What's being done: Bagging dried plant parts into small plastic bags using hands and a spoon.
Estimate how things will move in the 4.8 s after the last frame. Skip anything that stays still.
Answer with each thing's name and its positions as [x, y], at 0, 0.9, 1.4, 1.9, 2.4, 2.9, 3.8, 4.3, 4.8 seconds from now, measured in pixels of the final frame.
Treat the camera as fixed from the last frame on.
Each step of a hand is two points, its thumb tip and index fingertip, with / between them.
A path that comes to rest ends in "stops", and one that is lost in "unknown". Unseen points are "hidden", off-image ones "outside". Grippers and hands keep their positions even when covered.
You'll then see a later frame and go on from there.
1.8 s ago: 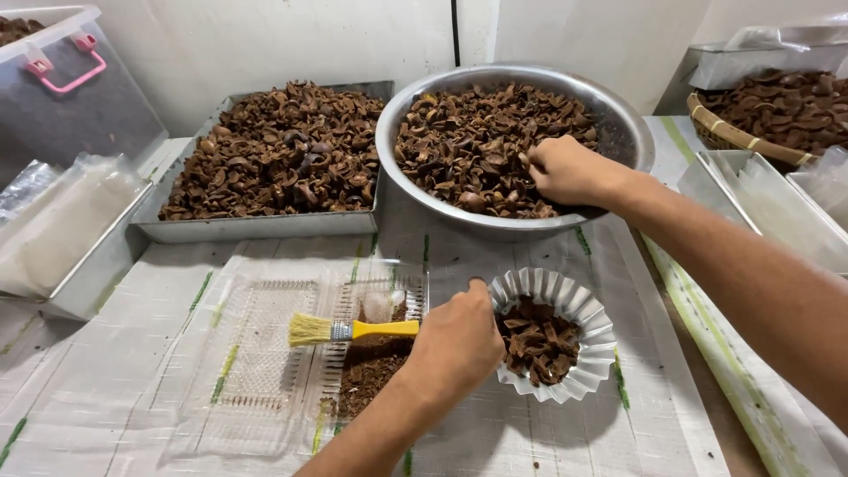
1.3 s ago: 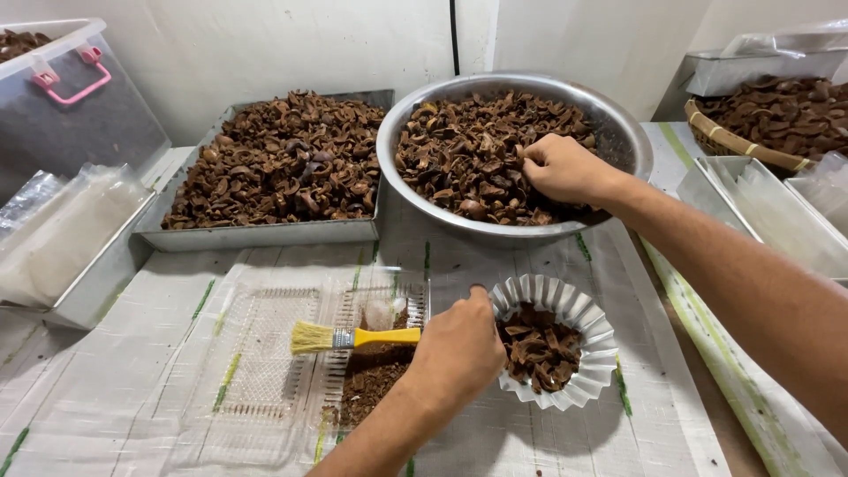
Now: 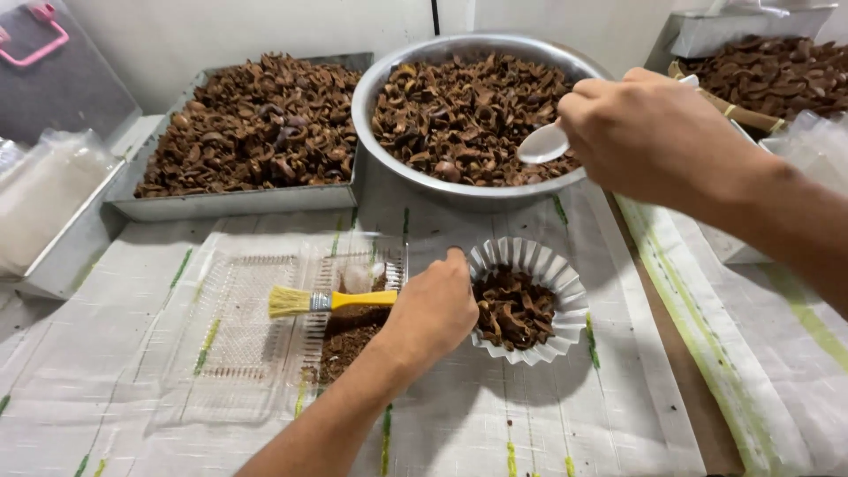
white plastic spoon: [596, 122] [581, 93] [544, 95] hidden hidden hidden [579, 229] [616, 119] [578, 139]
right hand: [573, 121]/[601, 149] [568, 103]/[573, 113] [509, 95]/[510, 116] [512, 130]/[513, 140] [509, 126]/[503, 146] [515, 111]/[504, 136] [571, 242]/[571, 260] [588, 116]/[610, 146] [565, 148]/[572, 148]

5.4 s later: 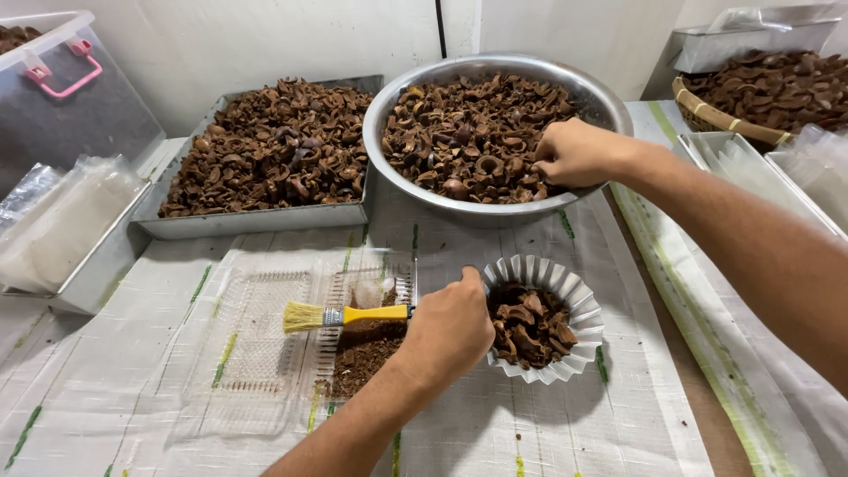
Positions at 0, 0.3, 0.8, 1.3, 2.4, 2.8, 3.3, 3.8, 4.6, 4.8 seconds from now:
white plastic spoon: hidden hidden hidden hidden [559, 166] [590, 243] [599, 237] [573, 147] [544, 143] [536, 143]
right hand: [541, 173]/[546, 185] [523, 169]/[524, 182] [518, 164]/[523, 183] [509, 154]/[527, 174] [548, 167]/[572, 197] [586, 256]/[587, 264] [572, 244]/[588, 268] [550, 152]/[563, 161] [500, 151]/[517, 169] [501, 144]/[515, 166]

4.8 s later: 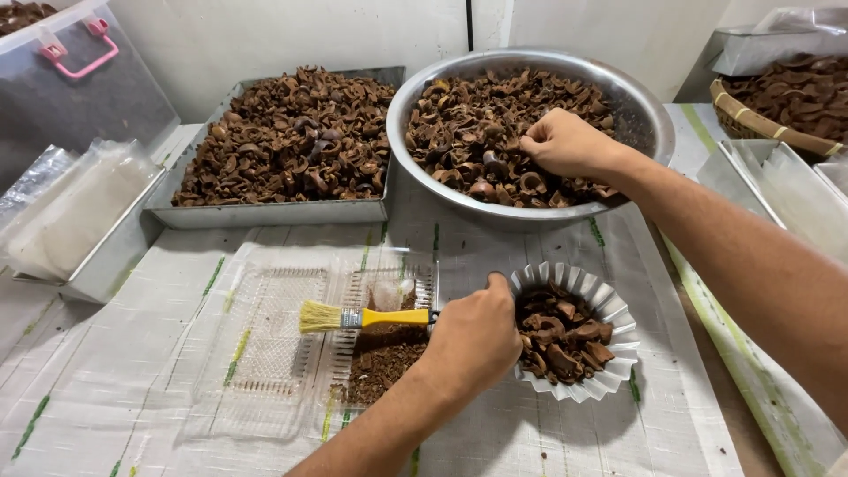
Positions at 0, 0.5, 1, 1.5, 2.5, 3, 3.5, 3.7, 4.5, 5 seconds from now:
white plastic spoon: [568, 144] [548, 141] [623, 210] [657, 133] [586, 171] [570, 161] [553, 152] [545, 147] [613, 254] [603, 284]
left hand: [492, 332]/[497, 294] [494, 331]/[497, 293] [491, 316]/[506, 300] [488, 319]/[503, 288] [489, 315]/[503, 294] [490, 315]/[504, 304] [488, 314]/[504, 305] [488, 315]/[504, 305] [495, 315]/[503, 300] [496, 313]/[505, 313]
right hand: [527, 144]/[542, 168] [545, 131]/[568, 159] [607, 223]/[624, 225] [633, 138]/[659, 173] [566, 165]/[588, 182] [543, 170]/[565, 186] [532, 150]/[569, 161] [531, 138]/[569, 149] [616, 264]/[593, 255] [595, 301]/[588, 295]

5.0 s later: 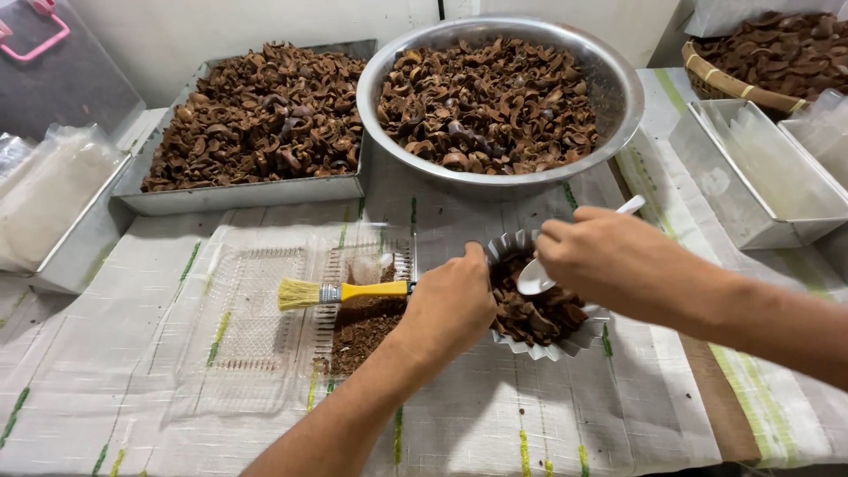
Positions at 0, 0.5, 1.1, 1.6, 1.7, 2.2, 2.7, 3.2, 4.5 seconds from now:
white plastic spoon: [578, 246] [612, 93] [552, 136] [528, 126] [535, 118] [597, 214] [600, 240] [578, 126] [615, 243]
fluted metal tin: [543, 294] [543, 294] [543, 294] [543, 294] [543, 294] [543, 294] [543, 294] [543, 294] [592, 302]
left hand: [475, 281]/[484, 280] [471, 288]/[480, 260] [472, 294]/[475, 263] [472, 292]/[475, 263] [473, 291]/[476, 263] [467, 286]/[482, 276] [477, 283]/[487, 280] [484, 292]/[479, 268] [532, 269]/[521, 284]
right hand: [570, 263]/[563, 259] [589, 88]/[612, 126] [527, 150]/[547, 157] [517, 119]/[542, 145] [522, 114]/[550, 140] [586, 215]/[585, 216] [563, 240]/[590, 263] [573, 143]/[576, 139] [648, 266]/[631, 252]

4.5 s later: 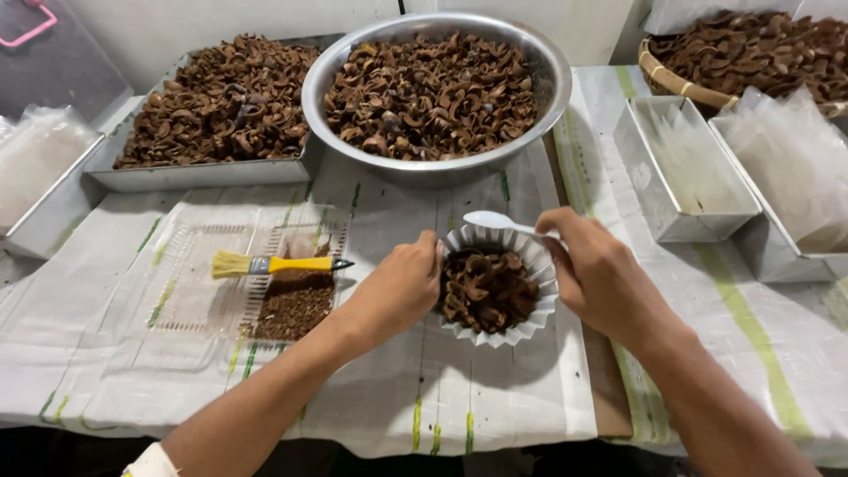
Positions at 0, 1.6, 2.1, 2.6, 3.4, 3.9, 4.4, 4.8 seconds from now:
white plastic spoon: [523, 229] outside hidden hidden [666, 343] [614, 299] [543, 112] [477, 121]
small clear plastic bag: hidden outside [445, 472] outside [339, 305] [402, 258] [373, 252] [372, 263]
left hand: [438, 249]/[434, 265] [491, 310]/[498, 280] outside/[457, 395] outside/[447, 421] [406, 355]/[353, 265] [441, 306]/[421, 251] [420, 287]/[429, 240] [436, 282]/[415, 245]
right hand: [553, 252]/[536, 238] outside outside outside [629, 367]/[626, 347] [579, 329]/[601, 291] [549, 123]/[546, 133] [463, 107]/[490, 131]

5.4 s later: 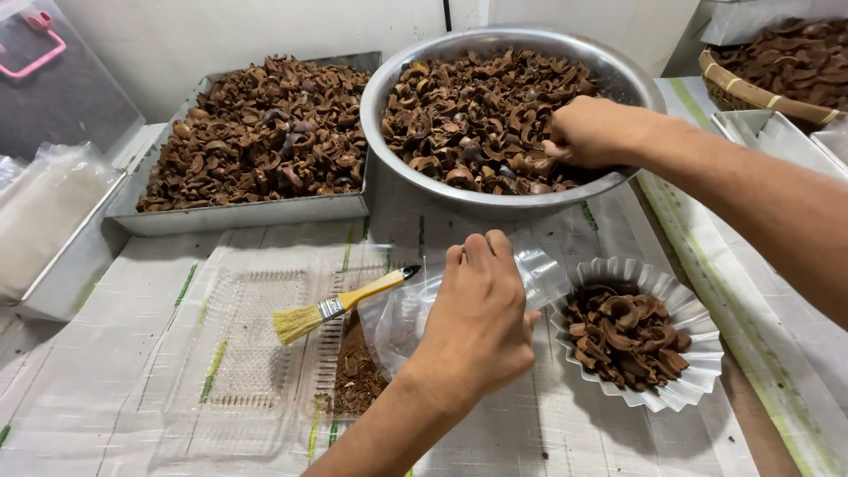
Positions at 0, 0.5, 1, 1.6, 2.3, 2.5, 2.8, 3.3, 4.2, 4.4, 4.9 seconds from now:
white plastic spoon: hidden hidden hidden [547, 139] [567, 127] [612, 140] [658, 259] [689, 275] [757, 264] [741, 286] [693, 304]
small clear plastic bag: [461, 307] [457, 306] [459, 302] [454, 307] [448, 304] [443, 304] [458, 303] [467, 303] [592, 298] [583, 300] [540, 309]
left hand: [532, 316]/[504, 272] [533, 318]/[507, 270] [533, 315]/[503, 260] [530, 316]/[501, 265] [527, 318]/[492, 259] [526, 323]/[490, 279] [541, 329]/[501, 272] [545, 334]/[507, 284] [648, 371]/[585, 268] [647, 363]/[580, 293] [574, 354]/[539, 309]
right hand: [542, 146]/[573, 161] [531, 148]/[569, 164] [528, 146]/[573, 155] [518, 128]/[562, 143] [538, 113]/[566, 156] [573, 118]/[622, 166] [640, 258]/[685, 301] [672, 275]/[685, 291] [725, 266]/[744, 280] [691, 298]/[710, 297] [728, 322]/[709, 321]

